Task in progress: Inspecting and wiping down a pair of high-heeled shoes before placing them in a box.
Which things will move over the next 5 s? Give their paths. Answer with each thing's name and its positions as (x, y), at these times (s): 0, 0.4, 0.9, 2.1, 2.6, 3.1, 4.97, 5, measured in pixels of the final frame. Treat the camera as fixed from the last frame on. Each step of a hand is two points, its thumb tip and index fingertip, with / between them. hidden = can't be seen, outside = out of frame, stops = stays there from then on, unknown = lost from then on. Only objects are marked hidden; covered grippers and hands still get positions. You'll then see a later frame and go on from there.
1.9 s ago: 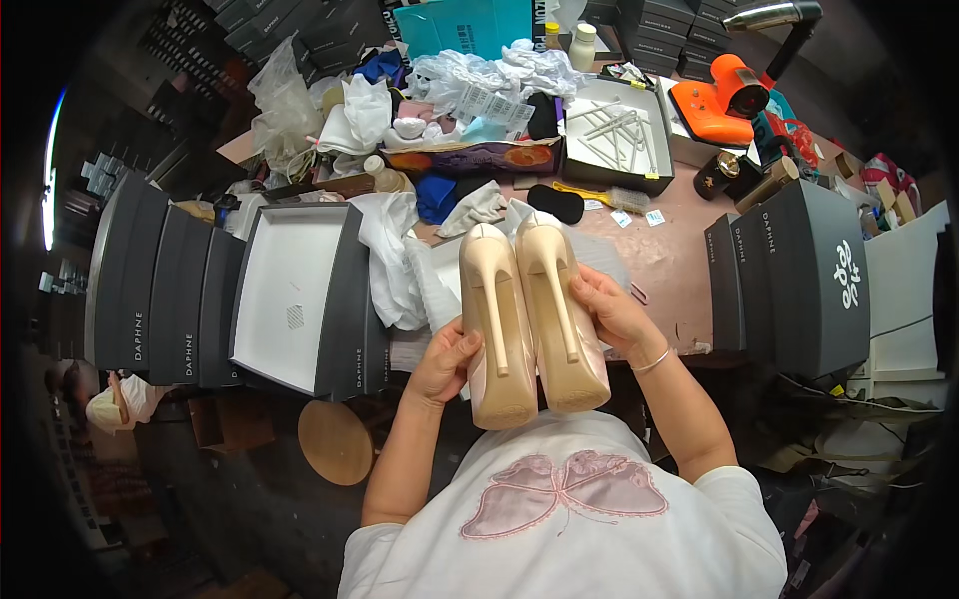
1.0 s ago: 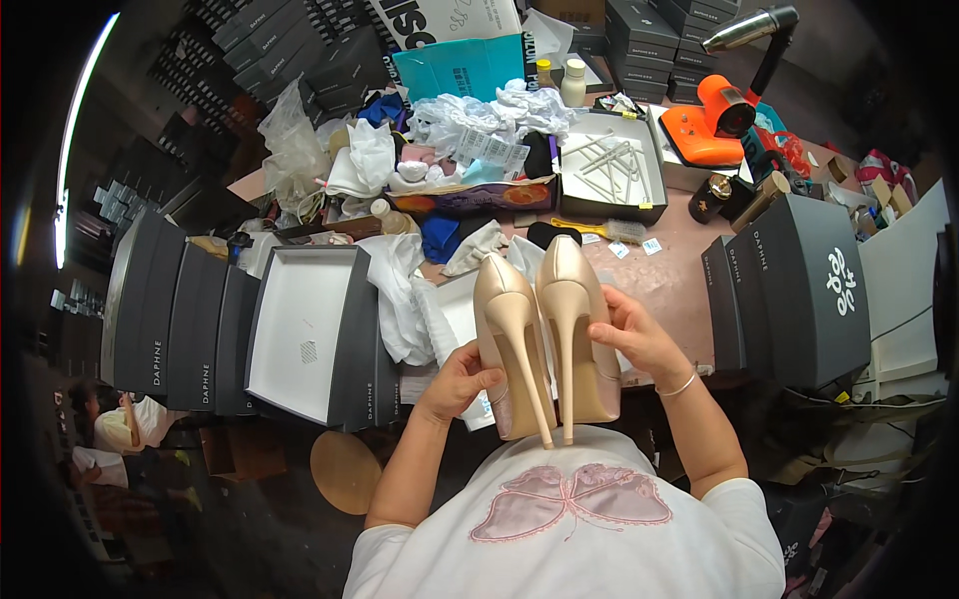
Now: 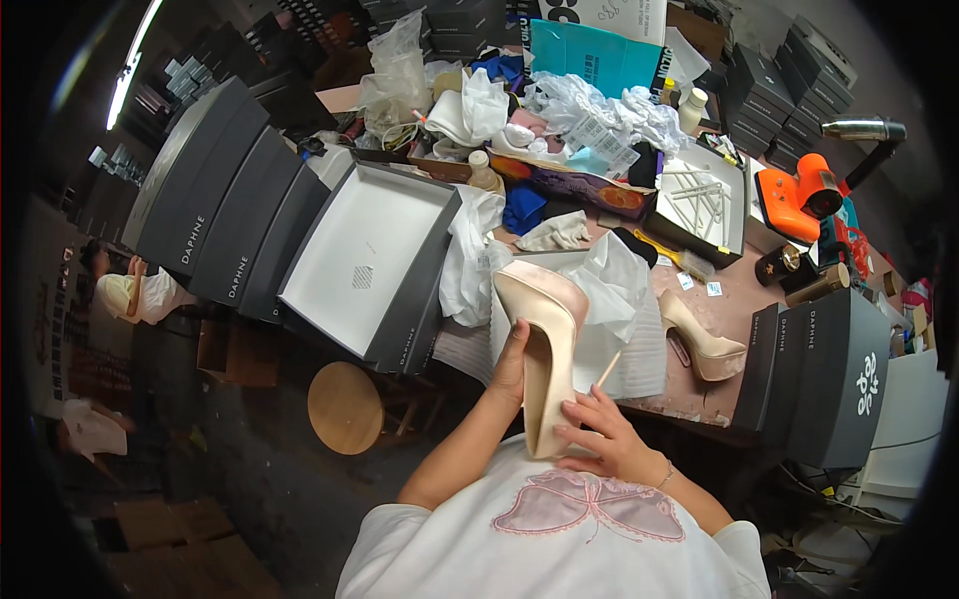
beige satin high-heeled shoe: (545, 352) (551, 349) (729, 339) (565, 470) (621, 417) (683, 365) hidden hidden
beige satin high-heeled shoe: (701, 341) (701, 341) (701, 341) (701, 341) (701, 341) (701, 341) (651, 319) (665, 332)
white fabric dust bag: (611, 288) (611, 288) (599, 292) (542, 453) (587, 374) (681, 345) (734, 350) (734, 350)
left hand: (520, 321)/(546, 312) (516, 307)/(552, 305) (592, 256)/(569, 256) (514, 465)/(534, 458) (549, 349)/(561, 334) (665, 452)/(690, 445) (637, 359)/(647, 336) (647, 374)/(658, 352)
right hand: (567, 459)/(563, 429) (551, 460)/(564, 394) (717, 427)/(715, 381) (617, 503)/(586, 465) (682, 451)/(637, 435) (704, 389)/(681, 356) (688, 435)/(683, 413) (684, 421)/(677, 394)

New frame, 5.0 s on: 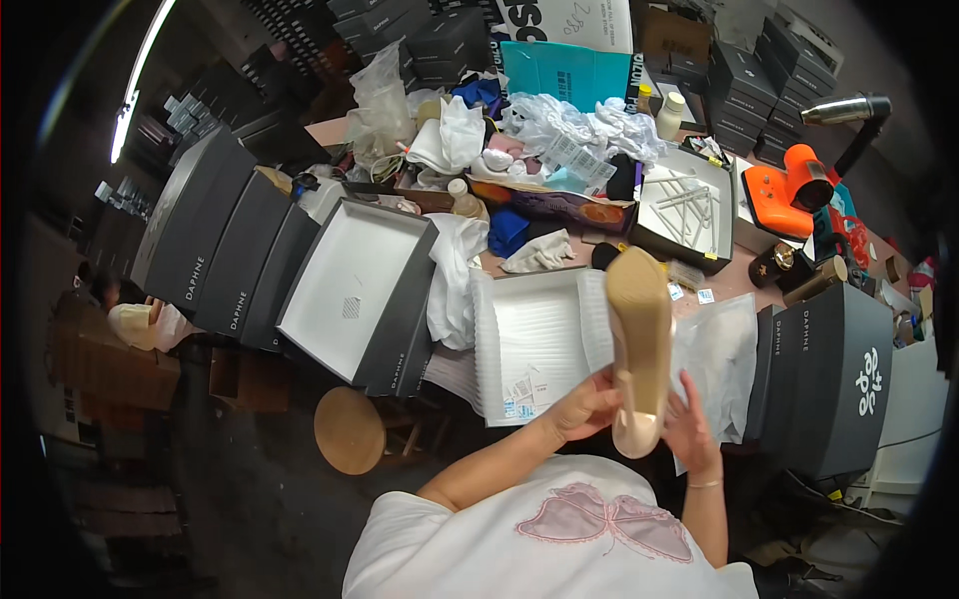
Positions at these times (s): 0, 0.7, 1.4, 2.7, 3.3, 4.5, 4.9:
beige satin high-heeled shoe: (638, 347) (647, 438) (633, 357) (622, 360) hidden hidden hidden
white fabric dust bag: (454, 277) (437, 237) (547, 288) (628, 341) (583, 285) (636, 280) (715, 334)
white ribbed foam sheet: (532, 341) (532, 341) (532, 341) (532, 341) (532, 341) (507, 354) (537, 339)
left hand: (625, 390)/(639, 367) (475, 236)/(470, 231) (516, 324)/(530, 311) (557, 480)/(595, 453) (613, 367)/(602, 333) (460, 401)/(469, 404) (553, 379)/(526, 370)
right hand: (672, 436)/(667, 408) (643, 502)/(639, 466) (663, 404)/(640, 356) (595, 375)/(596, 340) (717, 345)/(711, 309) (635, 338)/(648, 313) (721, 387)/(730, 353)

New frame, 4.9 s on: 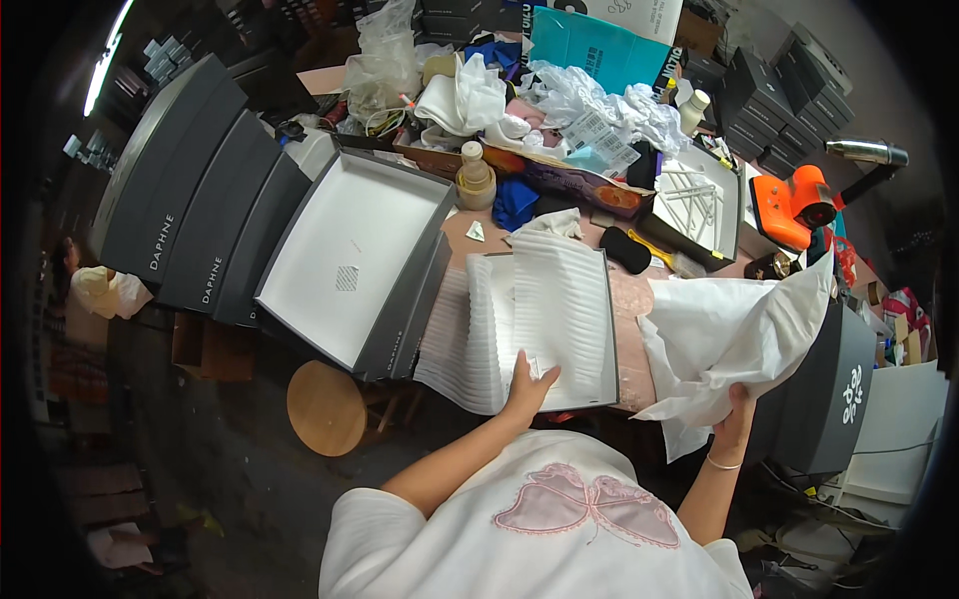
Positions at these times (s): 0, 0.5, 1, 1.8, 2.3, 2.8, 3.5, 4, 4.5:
white fabric dust bag: (685, 431) (685, 431) (685, 431) (685, 431) (685, 431) (685, 431) (685, 431) (696, 368) (734, 378)
white fabric dust bag: (734, 337) (735, 369) (706, 371) (541, 342) (524, 325) hidden hidden hidden hidden
white ribbed foam sheet: (539, 322) (533, 321) (535, 315) (622, 325) (557, 333) (554, 317) (560, 308) (624, 337) (632, 323)
left hand: (556, 365)/(523, 352) (546, 314)/(535, 309) (528, 290)/(497, 284) (584, 452)/(588, 445) (457, 366)/(464, 355) (537, 324)/(535, 313) (541, 329)/(543, 297) (598, 378)/(602, 367) (655, 360)/(656, 392)
right hand: (732, 386)/(736, 353) (720, 417)/(725, 383) (701, 406)/(701, 375) (549, 361)/(549, 344) (532, 373)/(543, 332) (568, 324)/(577, 302) (634, 425)/(637, 411) (706, 429)/(702, 435) (738, 419)/(736, 419)

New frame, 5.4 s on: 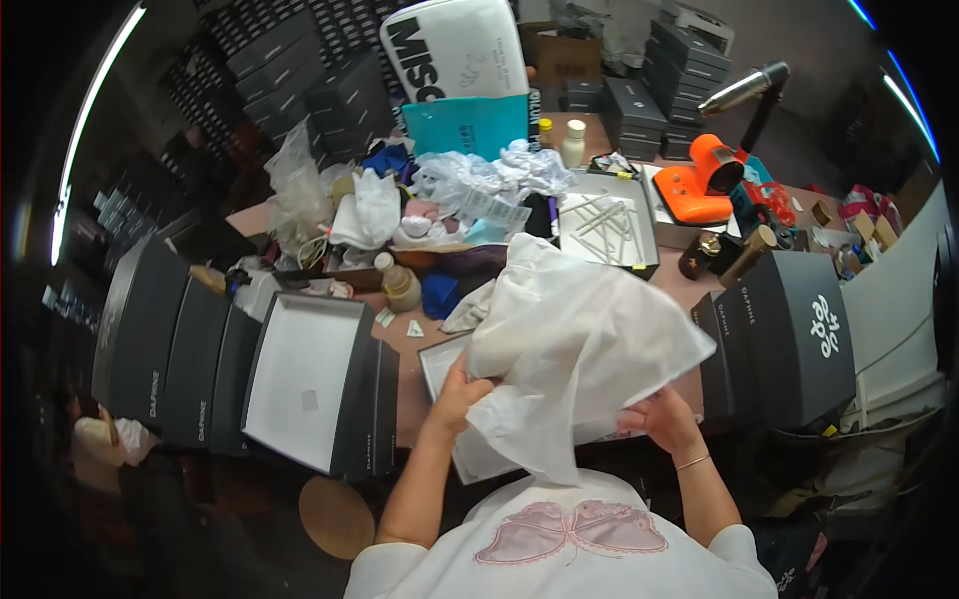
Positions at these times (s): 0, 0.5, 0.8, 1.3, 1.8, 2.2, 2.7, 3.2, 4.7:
white fabric dust bag: (577, 352) (501, 385) (498, 372) (494, 379) (479, 375) (504, 387) hidden hidden hidden
gray shoebox base with white interior: (457, 404) (457, 404) (457, 404) (457, 404) (457, 404) (457, 404) (457, 404) (457, 404) (833, 324)
gray shoebox lid with white logo: (307, 382) (307, 382) (307, 382) (307, 382) (307, 382) (307, 382) (307, 382) (354, 308) (839, 302)
white ribbed foam sheet: (472, 437) (472, 437) (472, 437) (472, 437) (472, 437) (472, 437) (479, 405) (493, 403) hidden
left hand: (493, 385)/(495, 345) (472, 389)/(458, 375) (522, 395)/(505, 381) (517, 433)/(510, 412) (514, 425)/(506, 420) (516, 382)/(507, 379) (519, 447)/(502, 414) (503, 452)/(493, 435) (781, 358)/(753, 306)
right hand: (657, 382)/(631, 375) (510, 430)/(526, 401) (535, 427)/(552, 384) (505, 390)/(485, 360) (488, 396)/(469, 374) (594, 465)/(588, 470) (478, 369)/(461, 352) (437, 323)/(441, 273) (893, 338)/(889, 299)

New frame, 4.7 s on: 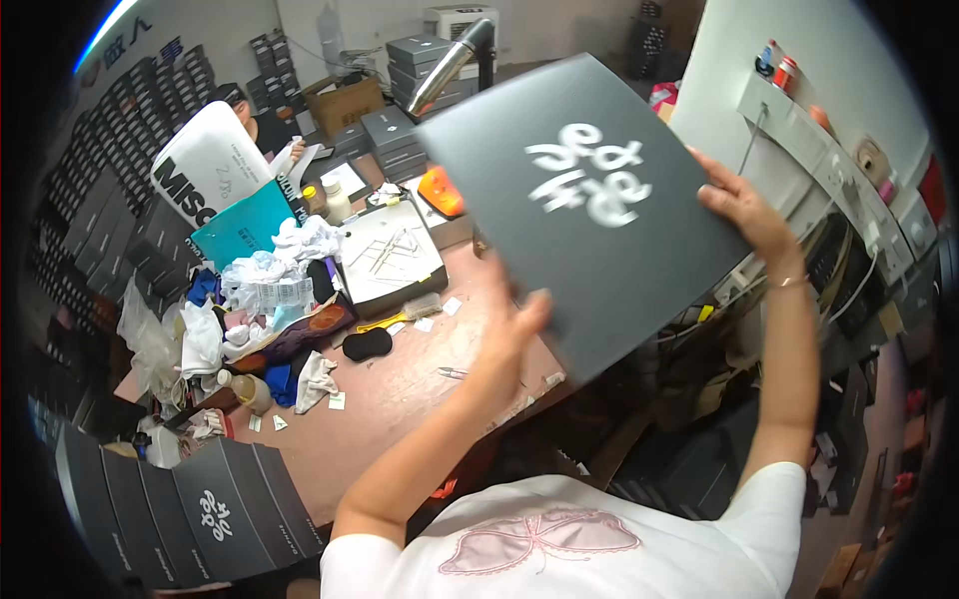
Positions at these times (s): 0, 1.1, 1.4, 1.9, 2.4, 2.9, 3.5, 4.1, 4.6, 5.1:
gray shoebox base with white interior: (587, 232) (558, 254) stops
gray shoebox lid with white logo: (587, 207) (610, 202) stops
gray shoebox lid with white logo: (232, 512) (227, 515) (285, 494) (360, 442) (303, 424) (243, 486) (228, 483) stops
gray shoebox base with white interior: (244, 512) (238, 519) (296, 498) (372, 446) stops
beige satin high-heeled shoe: hidden hidden hidden hidden hidden hidden (343, 436) (305, 412) (300, 412) (367, 373)
white fabric dust bag: hidden hidden hidden hidden hidden (331, 458) (321, 451) (270, 423) (261, 419) (278, 435)
left hand: (531, 300)/(501, 264) (228, 554)/(213, 552) (287, 529)/(259, 525) (328, 481)/(346, 476) (262, 474)/(280, 464) (300, 520)/(289, 511) (360, 474)/(338, 446) (296, 432)/(284, 408) (283, 441)/(272, 408) (265, 450)/(284, 424)
right hand: (696, 198)/(677, 163) (253, 512)/(271, 479) (336, 485)/(346, 455) (412, 406)/(424, 420) (395, 412)/(396, 420) (391, 462)/(382, 442) (373, 466)/(342, 446) (355, 431)/(312, 421) (347, 436)/(311, 435) (315, 506)/(305, 499)

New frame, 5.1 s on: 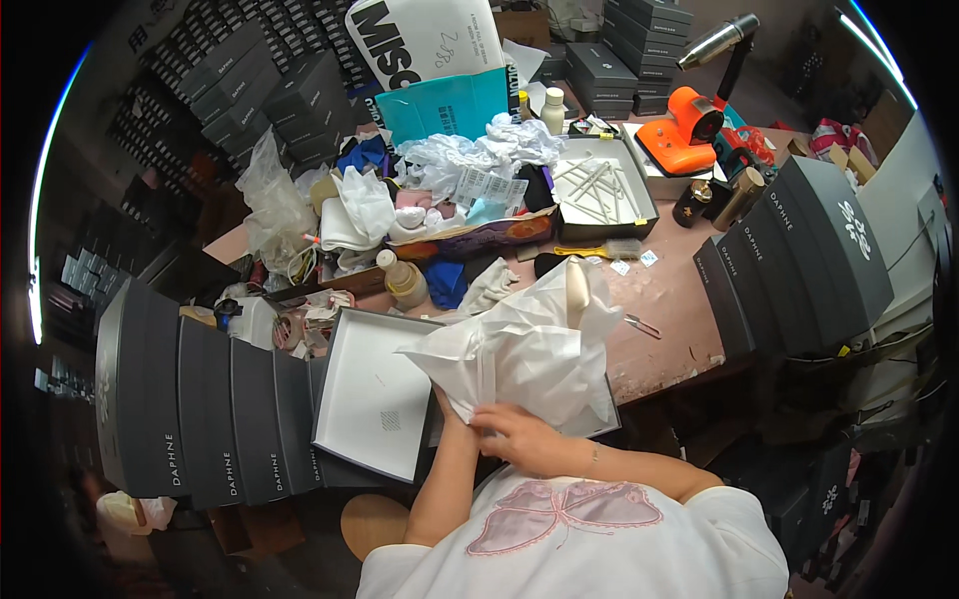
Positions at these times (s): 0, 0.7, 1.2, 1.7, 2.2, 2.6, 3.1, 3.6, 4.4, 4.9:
beige satin high-heeled shoe: (574, 299) (615, 342) (589, 313) (563, 316) (524, 379) (529, 397) (511, 397) (508, 418) stops
white fabric dust bag: (517, 352) (426, 361) (524, 372) (539, 375) (518, 363) stops
white shoe support stick: hidden (630, 334) (621, 328) (603, 361) (586, 389) (573, 408) hidden hidden hidden hidden
left hand: (418, 358)/(448, 333) (322, 348)/(326, 330) (568, 418)/(561, 396) (565, 429)/(562, 415) (459, 360)/(477, 343) (482, 375)/(491, 353) (463, 382)/(470, 352) (473, 411)/(455, 369) (482, 425)/(459, 375) (483, 430)/(457, 379)
right hand: (496, 439)/(486, 429) (674, 330)/(658, 326) (662, 376)/(648, 341) (667, 344)/(636, 337) (627, 401)/(590, 391) (584, 424)/(583, 417) (521, 383)/(505, 295) (516, 444)/(502, 362) (519, 449)/(504, 365) (521, 453)/(504, 369)

